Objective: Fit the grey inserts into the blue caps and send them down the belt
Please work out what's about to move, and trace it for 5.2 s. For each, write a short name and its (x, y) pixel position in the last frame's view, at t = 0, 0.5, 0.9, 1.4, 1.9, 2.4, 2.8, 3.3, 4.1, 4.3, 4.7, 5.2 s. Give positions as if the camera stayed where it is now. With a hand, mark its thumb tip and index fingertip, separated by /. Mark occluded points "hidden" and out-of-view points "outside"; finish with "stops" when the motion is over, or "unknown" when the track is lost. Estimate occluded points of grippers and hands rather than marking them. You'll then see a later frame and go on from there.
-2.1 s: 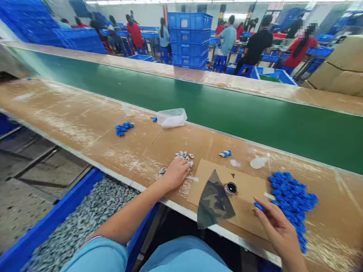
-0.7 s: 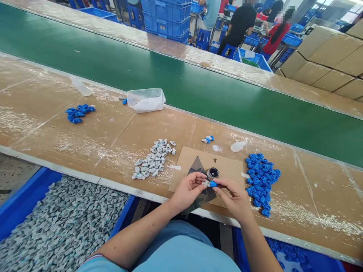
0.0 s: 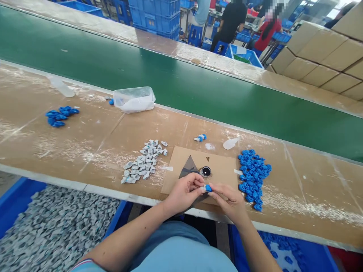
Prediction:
blue cap: (209, 188) (198, 135) (195, 127) stops
grey insert: (203, 189) (195, 135) (192, 127) stops
blue cap: hidden hidden (240, 179) (216, 174) (212, 174) (203, 184) (204, 187) (188, 143) (185, 133) stops
grey insert: hidden hidden hidden hidden (185, 176) (198, 184) (200, 188) (183, 143) (182, 133) stops
blue cap: hidden hidden hidden hidden hidden hidden hidden hidden hidden (231, 174) (220, 174) (211, 173)
left hand: (207, 190)/(204, 185) (194, 136)/(196, 132) (157, 154)/(160, 154) (158, 161)/(164, 160) (188, 178)/(187, 174) (202, 187)/(200, 179) (203, 190)/(201, 184) (184, 144)/(185, 141) (166, 152)/(172, 155) (169, 151)/(174, 150) (195, 179)/(196, 174) (200, 183)/(199, 176)
right hand: (212, 192)/(207, 188) (241, 176)/(240, 177) (239, 180)/(237, 174) (218, 176)/(216, 172) (215, 175)/(211, 172) (206, 187)/(202, 182) (206, 191)/(203, 188) (246, 169)/(246, 169) (230, 173)/(225, 170) (229, 173)/(227, 170) (223, 178)/(218, 172) (215, 175)/(210, 171)

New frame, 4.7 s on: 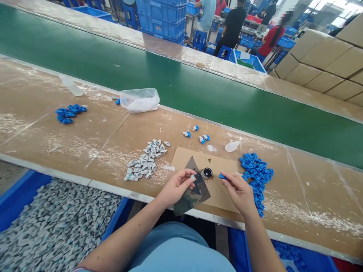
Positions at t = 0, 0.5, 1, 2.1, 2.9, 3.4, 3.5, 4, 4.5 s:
blue cap: (222, 176) (213, 174) (214, 177) (198, 157) (196, 134) stops
grey insert: (193, 178) (195, 180) (196, 180) (194, 158) (193, 133) stops
blue cap: hidden hidden hidden hidden (233, 176) (213, 175) (213, 174) (212, 179) (203, 188)
grey insert: hidden hidden hidden hidden hidden (179, 167) (183, 172) (195, 180) (198, 188)
left hand: (197, 179)/(197, 175) (201, 184)/(200, 177) (198, 178)/(200, 178) (195, 160)/(196, 161) (165, 153)/(167, 153) (183, 168)/(181, 165) (190, 175)/(187, 172) (199, 183)/(195, 178) (202, 191)/(201, 184)
right hand: (224, 180)/(220, 174) (216, 177)/(211, 173) (217, 181)/(213, 176) (241, 176)/(237, 175) (232, 178)/(231, 173) (216, 177)/(211, 173) (216, 177)/(211, 173) (214, 182)/(211, 177) (205, 192)/(201, 188)

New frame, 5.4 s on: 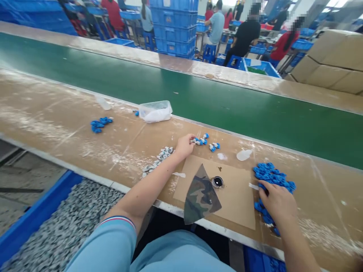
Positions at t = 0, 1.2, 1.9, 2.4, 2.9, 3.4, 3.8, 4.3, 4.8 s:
cluster of assembled blue and grey pieces: (214, 147) (214, 147) (214, 147) (214, 147) (214, 147) (214, 147) (214, 147) (222, 128) (230, 120)
blue cap: hidden (223, 184) (213, 197) (205, 173) (194, 145) (194, 145) (194, 145) hidden hidden
grey insert: hidden (197, 187) (208, 197) (200, 172) (192, 142) (192, 142) (192, 142) hidden hidden
blue cap: hidden hidden hidden hidden (273, 191) (257, 186) (249, 188) (241, 191) (245, 190)
left hand: (192, 143)/(195, 140) (203, 189)/(202, 185) (214, 201)/(210, 191) (205, 175)/(202, 171) (180, 148)/(182, 142) (166, 177)/(171, 176) (187, 162)/(185, 149) (224, 134)/(214, 122) (210, 123)/(211, 117)
right hand: (261, 186)/(256, 182) (226, 186)/(222, 182) (215, 201)/(211, 196) (240, 191)/(234, 185) (264, 187)/(264, 187) (255, 187)/(254, 181) (244, 188)/(247, 184) (242, 194)/(241, 190) (245, 193)/(244, 187)

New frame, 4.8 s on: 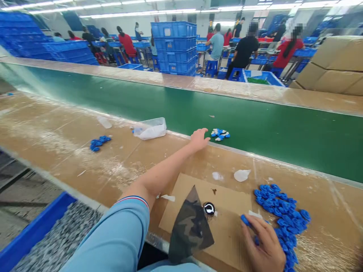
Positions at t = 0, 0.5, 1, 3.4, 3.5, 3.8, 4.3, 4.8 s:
blue cap: (245, 220) (233, 214) (219, 209) (197, 160) stops
grey insert: hidden hidden (191, 214) (194, 159) stops
blue cap: hidden hidden hidden (252, 218) (253, 225) (238, 223) (217, 211) (216, 211)
grey insert: hidden hidden hidden hidden hidden hidden (179, 175) (189, 208)
left hand: (206, 139)/(207, 132) (158, 196)/(164, 197) (193, 220)/(192, 213) unknown
right hand: (244, 225)/(243, 216) (228, 222)/(228, 212) (218, 215)/(214, 208) (246, 217)/(247, 212) (246, 222)/(245, 217) (238, 226)/(234, 216) (220, 216)/(215, 210) (219, 215)/(213, 207)

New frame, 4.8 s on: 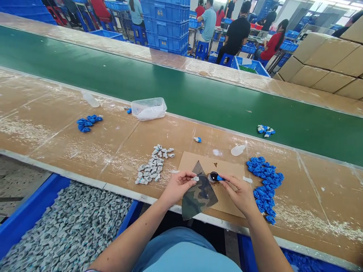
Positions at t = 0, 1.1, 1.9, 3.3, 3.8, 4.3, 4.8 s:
blue cap: (220, 178) (211, 193) (195, 142) stops
grey insert: (196, 178) (206, 195) (192, 141) stops
blue cap: hidden hidden hidden (226, 182) (222, 180) (220, 179) (212, 188)
grey insert: hidden hidden hidden (198, 183) (201, 182) (201, 182) (207, 187)
left hand: (200, 183)/(196, 178) (212, 199)/(207, 191) (179, 152)/(180, 146) (203, 183)/(203, 179) (204, 184)/(204, 180) (204, 184)/(204, 181) (209, 190)/(209, 183)
right hand: (222, 181)/(216, 176) (212, 198)/(208, 194) (261, 188)/(257, 187) (224, 186)/(220, 178) (220, 181)/(218, 179) (222, 181)/(217, 176) (214, 192)/(210, 186)

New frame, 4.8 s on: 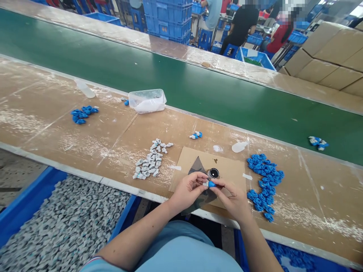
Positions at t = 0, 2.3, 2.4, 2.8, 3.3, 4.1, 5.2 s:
blue cap: (212, 184) (193, 143) stops
grey insert: (206, 184) (191, 140) stops
blue cap: hidden (236, 185) (230, 181) (228, 176) (218, 175) (211, 187) (192, 147)
grey insert: hidden hidden hidden (193, 169) (200, 176) (205, 188) (189, 145)
right hand: (213, 188)/(209, 183) (232, 186)/(228, 178) (229, 183)/(224, 175) (228, 178)/(223, 171) (220, 177)/(215, 173) (213, 190)/(210, 188) unknown

